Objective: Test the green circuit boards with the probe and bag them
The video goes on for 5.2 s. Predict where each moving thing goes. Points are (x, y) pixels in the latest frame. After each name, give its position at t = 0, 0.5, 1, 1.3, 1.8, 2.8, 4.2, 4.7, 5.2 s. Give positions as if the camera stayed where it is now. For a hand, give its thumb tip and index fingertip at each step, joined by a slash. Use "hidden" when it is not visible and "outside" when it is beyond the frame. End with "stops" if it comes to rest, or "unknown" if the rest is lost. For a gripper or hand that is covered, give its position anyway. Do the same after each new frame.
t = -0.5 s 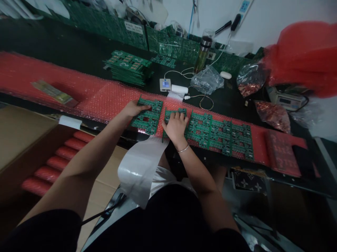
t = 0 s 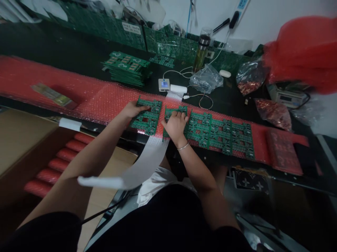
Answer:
green circuit board panel: (146, 116) (147, 116) (146, 115) (152, 113) (155, 113) (160, 117) stops
test probe with thin white cable: (205, 102) (205, 102) (205, 102) (205, 102) (205, 102) (205, 102) (253, 106) hidden hidden
left hand: (152, 108)/(149, 107) (152, 108)/(148, 107) (153, 108)/(148, 107) (159, 105)/(155, 102) (162, 105)/(159, 101) (156, 107)/(149, 103) (194, 115)/(190, 112) (150, 161)/(146, 150) (160, 154)/(162, 141)
right hand: (164, 118)/(174, 116) (167, 114)/(176, 112) (169, 115)/(178, 113) (169, 115)/(177, 113) (169, 116)/(177, 113) (167, 123)/(174, 115) (284, 94)/(265, 102) unknown

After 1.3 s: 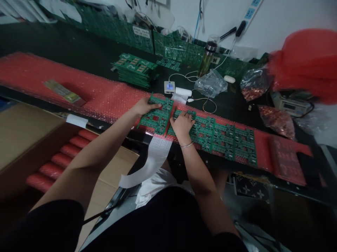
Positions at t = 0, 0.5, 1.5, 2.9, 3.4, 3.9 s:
green circuit board panel: (157, 114) (160, 115) (164, 119) stops
test probe with thin white cable: (210, 106) (210, 106) (210, 106) (257, 112) hidden hidden
left hand: (164, 107)/(160, 104) (167, 107)/(164, 103) (161, 108)/(154, 104) (198, 119)/(194, 115) (152, 161)/(149, 150) (162, 155)/(165, 143)
right hand: (173, 117)/(181, 115) (173, 118)/(180, 116) (171, 124)/(178, 117) (288, 102)/(269, 109) unknown

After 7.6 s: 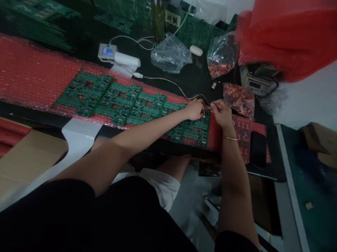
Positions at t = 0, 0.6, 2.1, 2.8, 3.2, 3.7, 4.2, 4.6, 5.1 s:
test probe with thin white cable: (205, 100) (206, 100) (200, 107) (203, 108) (206, 112) (210, 114) (216, 112) (196, 100) (194, 93)
left hand: (202, 114)/(202, 116) (200, 120)/(202, 121) (77, 136)/(82, 130) (67, 136)/(71, 135) (192, 144)/(194, 148) (202, 139)/(200, 140) (200, 152)/(203, 145) (124, 145)/(124, 130) (72, 142)/(73, 142)
right hand: (210, 103)/(211, 106) (211, 102)/(211, 106) (203, 135)/(207, 136) (203, 134)/(206, 133) (207, 131)/(209, 132) (214, 130)/(213, 132) (206, 129)/(205, 127) (197, 126)/(196, 124) (195, 127)/(195, 125)

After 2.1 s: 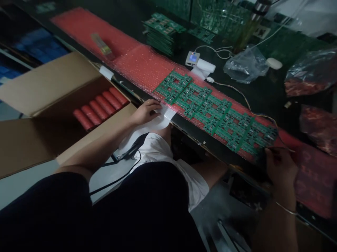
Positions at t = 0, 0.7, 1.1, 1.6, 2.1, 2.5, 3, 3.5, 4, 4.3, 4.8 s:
test probe with thin white cable: (271, 122) (276, 123) (280, 128) (285, 132) (296, 132) (273, 113) (274, 106) stops
left hand: (161, 113)/(162, 110) (162, 111)/(161, 112) (252, 155)/(253, 160) (259, 155)/(256, 155) (255, 167)/(259, 161) (192, 131)/(194, 120) (159, 116)/(157, 117) (159, 114)/(161, 110) (160, 112)/(160, 112) (160, 111)/(160, 111) (158, 117)/(164, 112)
right hand: (267, 151)/(267, 154) (267, 150)/(267, 151) (276, 149)/(273, 151) (287, 151)/(278, 153) (274, 146)/(270, 144) (263, 139)/(259, 137) (261, 140)/(258, 138) (258, 142)/(257, 140) stops

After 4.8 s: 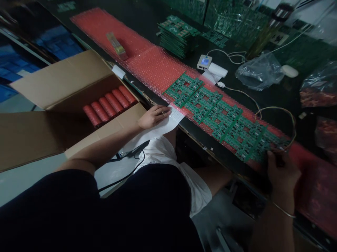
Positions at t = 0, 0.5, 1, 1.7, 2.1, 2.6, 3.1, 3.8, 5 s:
test probe with thin white cable: (291, 116) (297, 117) (300, 124) (307, 136) (308, 135) (297, 133) (275, 117) stops
left hand: (165, 119)/(172, 114) (168, 115)/(167, 115) (181, 109)/(182, 111) (261, 135)/(260, 140) (261, 136)/(259, 140) (260, 151)/(263, 144) (207, 130)/(214, 122) (169, 116)/(169, 112) (214, 114)/(211, 119)
right hand: (268, 154)/(269, 150) (277, 157)/(279, 156) (278, 153)/(275, 152) (281, 152)/(275, 148) (282, 152)/(276, 148) (297, 141)/(289, 141) (263, 118)/(262, 122) (260, 121)/(260, 123) (266, 119)/(264, 122)

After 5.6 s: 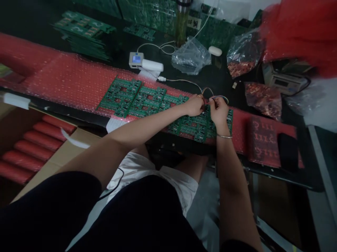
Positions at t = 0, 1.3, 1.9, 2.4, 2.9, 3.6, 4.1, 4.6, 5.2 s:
test probe with thin white cable: (215, 97) (214, 103) (211, 103) (213, 104) (216, 105) (218, 107) (207, 92) (193, 94) (197, 90)
left hand: (201, 109)/(200, 112) (114, 123)/(119, 121) (117, 133)/(119, 131) (113, 134)/(116, 136) (197, 135)/(198, 138) (197, 140)/(200, 138) (164, 142)/(167, 128) (114, 138)/(112, 137) (119, 133)/(122, 133)
right hand: (211, 98)/(210, 100) (200, 125)/(202, 127) (200, 127)/(203, 128) (200, 127)/(203, 128) (206, 123)/(206, 124) (209, 121)/(208, 124) (194, 118)/(192, 117) (192, 122)/(190, 122) (192, 122)/(194, 119)

